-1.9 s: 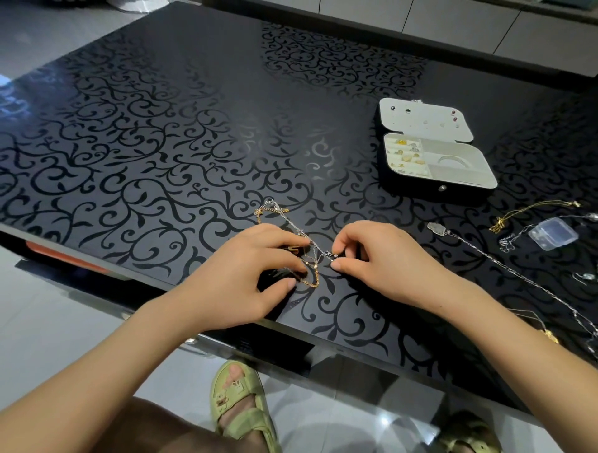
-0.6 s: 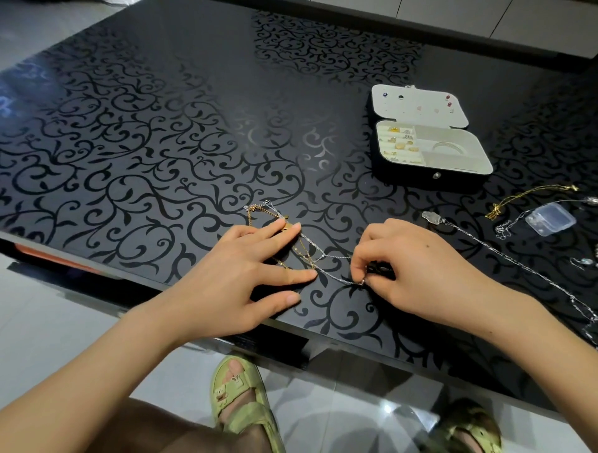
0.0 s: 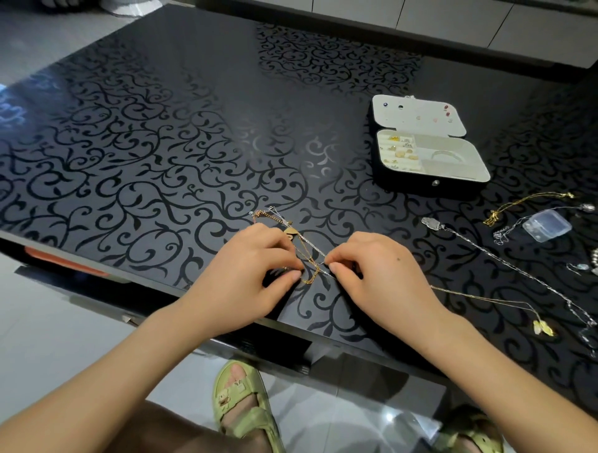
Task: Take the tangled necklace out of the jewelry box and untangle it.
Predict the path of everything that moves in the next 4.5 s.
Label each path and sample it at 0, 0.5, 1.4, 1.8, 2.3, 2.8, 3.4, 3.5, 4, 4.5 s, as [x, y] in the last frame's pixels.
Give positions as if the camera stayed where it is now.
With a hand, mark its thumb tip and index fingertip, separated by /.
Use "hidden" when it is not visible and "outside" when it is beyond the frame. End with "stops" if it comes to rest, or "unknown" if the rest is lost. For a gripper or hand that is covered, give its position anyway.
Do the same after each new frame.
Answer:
gold necklace with swan pendant: [304, 256] [305, 252] [302, 264] [310, 255] [318, 238] [321, 240] [317, 249] [319, 250] [320, 252] [330, 240]
thin silver necklace: [314, 248] [310, 244] [321, 259] [330, 259] [336, 259] [339, 262] [338, 259] [339, 260] [335, 256] [335, 256]
left hand: [303, 269]/[302, 268] [303, 262]/[301, 264] [295, 244]/[288, 239] [313, 239]/[306, 237] [325, 243]/[314, 235] [326, 242]/[307, 235] [313, 238]/[309, 232] [310, 241]/[312, 236] [306, 254]/[308, 249] [322, 251]/[313, 250]
right hand: [329, 257]/[320, 260] [325, 254]/[310, 239] [312, 241]/[310, 243] [319, 230]/[321, 237] [319, 229]/[319, 234] [324, 234]/[315, 221] [334, 238]/[330, 220] [338, 238]/[333, 221] [334, 232]/[330, 219] [342, 225]/[340, 218]

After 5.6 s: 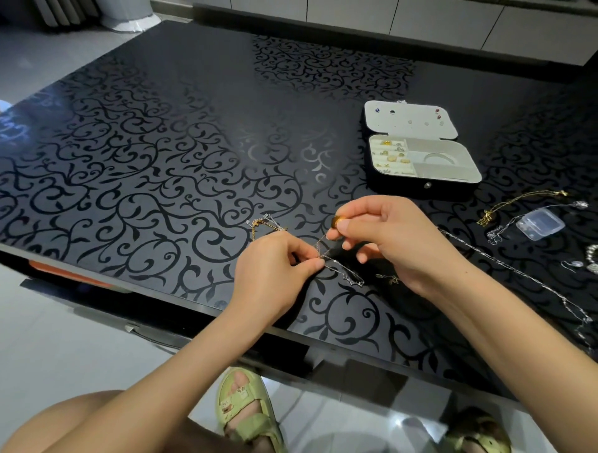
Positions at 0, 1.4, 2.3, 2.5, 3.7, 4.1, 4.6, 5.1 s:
gold necklace with swan pendant: [325, 243] [308, 263] [261, 223] [260, 223] [294, 253] [296, 253] [293, 247] [297, 245]
thin silver necklace: [336, 264] [316, 264] [274, 221] [271, 220] [309, 259] [309, 260] [298, 264] [301, 261]
left hand: [325, 258]/[321, 261] [305, 262]/[306, 265] [307, 258]/[302, 265] [304, 260]/[298, 267] [293, 239]/[295, 244] [294, 240]/[297, 246] [294, 234]/[299, 239] [301, 225]/[307, 226]
right hand: [335, 225]/[332, 218] [321, 255]/[316, 256] [311, 256]/[297, 253] [312, 253]/[300, 252] [316, 253]/[311, 252] [311, 238]/[304, 236] [302, 259]/[296, 257] [306, 240]/[299, 221]

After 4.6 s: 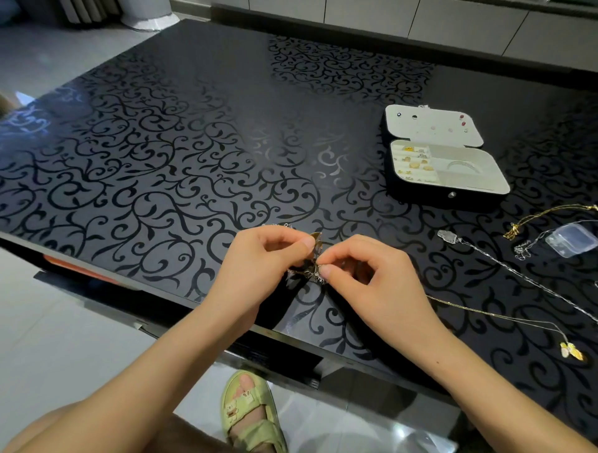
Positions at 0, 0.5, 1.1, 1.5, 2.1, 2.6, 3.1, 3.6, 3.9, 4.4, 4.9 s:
gold necklace with swan pendant: [311, 254] [316, 254] [339, 273] [323, 298] [312, 296] [306, 296] [312, 298] [311, 299] stops
thin silver necklace: [317, 274] [321, 270] [320, 267] [323, 269] [321, 276] [317, 273] [307, 265] [319, 278] [312, 281] [313, 278] [314, 283]
left hand: [313, 241]/[318, 247] [322, 233]/[327, 234] [289, 256]/[305, 244] [269, 268]/[294, 265] [248, 273]/[291, 275] [297, 267]/[295, 268] [306, 275]/[298, 278] [300, 278]/[296, 283] [299, 278]/[296, 284] [294, 277]/[292, 283] [295, 275]/[306, 274]
right hand: [321, 268]/[315, 266] [327, 249]/[319, 228] [368, 258]/[369, 256] [369, 331]/[371, 333] [336, 288]/[339, 290] [326, 288]/[330, 289] [304, 279]/[311, 279] [323, 287]/[331, 290] [309, 269]/[315, 272] [326, 286]/[330, 296] [333, 305]/[326, 304]

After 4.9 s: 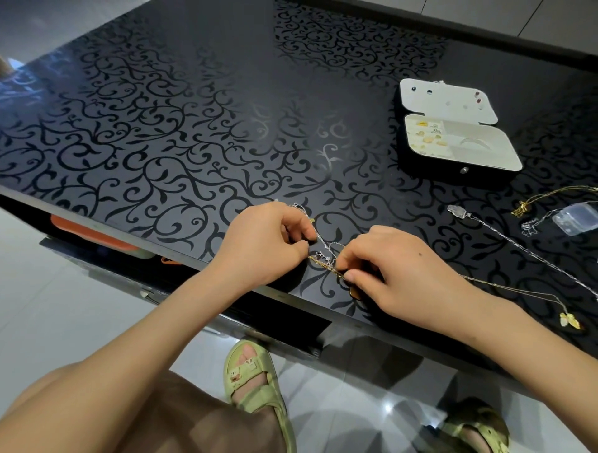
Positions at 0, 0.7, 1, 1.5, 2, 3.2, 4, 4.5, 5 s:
gold necklace with swan pendant: [321, 264] [333, 268] [333, 268] [333, 268] [333, 268] [323, 259] [346, 260] [344, 257] [342, 252]
thin silver necklace: [326, 250] [337, 254] [334, 250] [328, 247] [331, 248] [333, 245] [355, 211] [353, 206] [345, 240]
left hand: [307, 242]/[319, 240] [337, 233]/[327, 242] [327, 231]/[320, 240] [328, 235]/[322, 241] [325, 229]/[317, 236] [317, 254]/[319, 245] [336, 249]/[339, 254] [334, 235]/[321, 247] [334, 238]/[324, 245]
right hand: [344, 271]/[338, 270] [362, 274]/[356, 277] [378, 276]/[368, 280] [337, 240]/[337, 250] [343, 249]/[348, 260] [345, 226]/[337, 223] [357, 189]/[350, 181] [359, 181]/[350, 173] [339, 215]/[337, 207]

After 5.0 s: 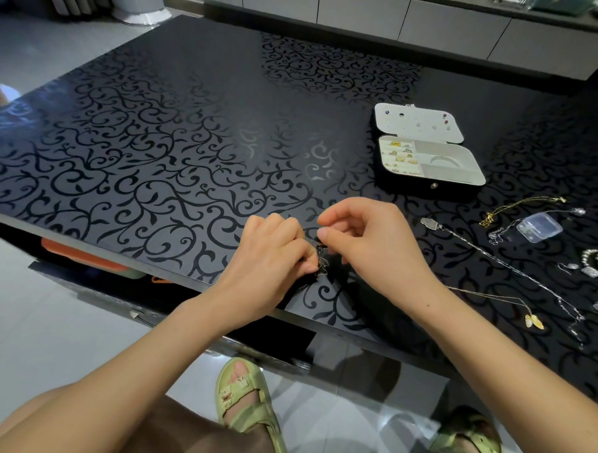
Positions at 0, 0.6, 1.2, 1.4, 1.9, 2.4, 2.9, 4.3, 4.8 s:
gold necklace with swan pendant: [320, 265] [315, 267] [315, 268] [315, 269] [321, 279] [305, 263] [302, 262] [294, 275] [290, 273]
thin silver necklace: [323, 254] [317, 266] [315, 277] [314, 276] [322, 265] [324, 266] hidden [313, 260] [309, 256]
left hand: [315, 252]/[305, 259] [315, 248]/[307, 255] [324, 240]/[320, 246] [324, 243]/[323, 247] [330, 281]/[316, 280] [314, 299]/[310, 296] [345, 273]/[336, 277] [260, 227]/[254, 222] [260, 210]/[262, 217]
right hand: [317, 231]/[314, 224] [311, 251]/[308, 247] [313, 277]/[303, 247] [312, 275]/[302, 243] [318, 273]/[310, 230] [335, 259]/[322, 239] [331, 285]/[324, 264] [264, 220]/[269, 213] [280, 219]/[285, 224]

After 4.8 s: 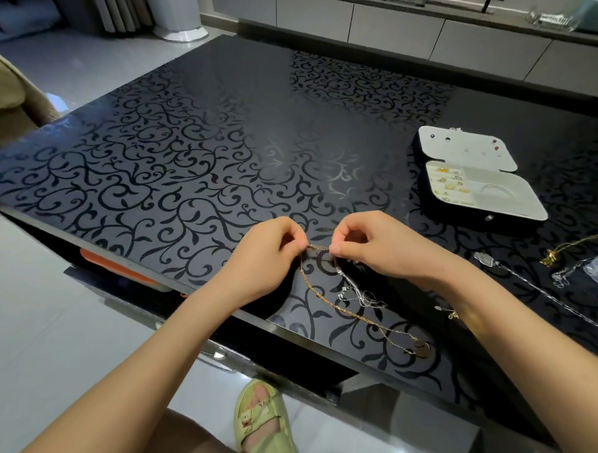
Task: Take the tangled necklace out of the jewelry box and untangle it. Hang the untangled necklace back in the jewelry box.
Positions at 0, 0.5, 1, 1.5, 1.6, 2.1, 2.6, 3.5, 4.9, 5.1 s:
gold necklace with swan pendant: [335, 305] [337, 302] [337, 298] [332, 275] [331, 274] [338, 276] [322, 266] stops
thin silver necklace: [352, 287] [356, 286] [370, 276] [385, 247] [400, 242] [398, 243] [396, 235] stops
white earring flap of jewelry box: [467, 149] [467, 149] [467, 149] [467, 149] [467, 149] [467, 149] [467, 149] [463, 160] [503, 159] [509, 158]
left hand: [304, 235]/[306, 243] [297, 233]/[305, 235] [290, 222]/[301, 215] [290, 197]/[304, 193] [290, 196]/[303, 192] [309, 190]/[320, 184] [353, 180]/[371, 168] [432, 157]/[423, 159] [376, 195]/[364, 195] [373, 200]/[372, 196]
right hand: [325, 247]/[330, 253] [335, 250]/[333, 249] [373, 236]/[368, 228] [420, 182]/[424, 165] [438, 163]/[447, 146] [402, 204]/[402, 191] [434, 183]/[415, 171] [466, 130]/[466, 149] [519, 148]/[510, 157] [529, 139]/[519, 148]

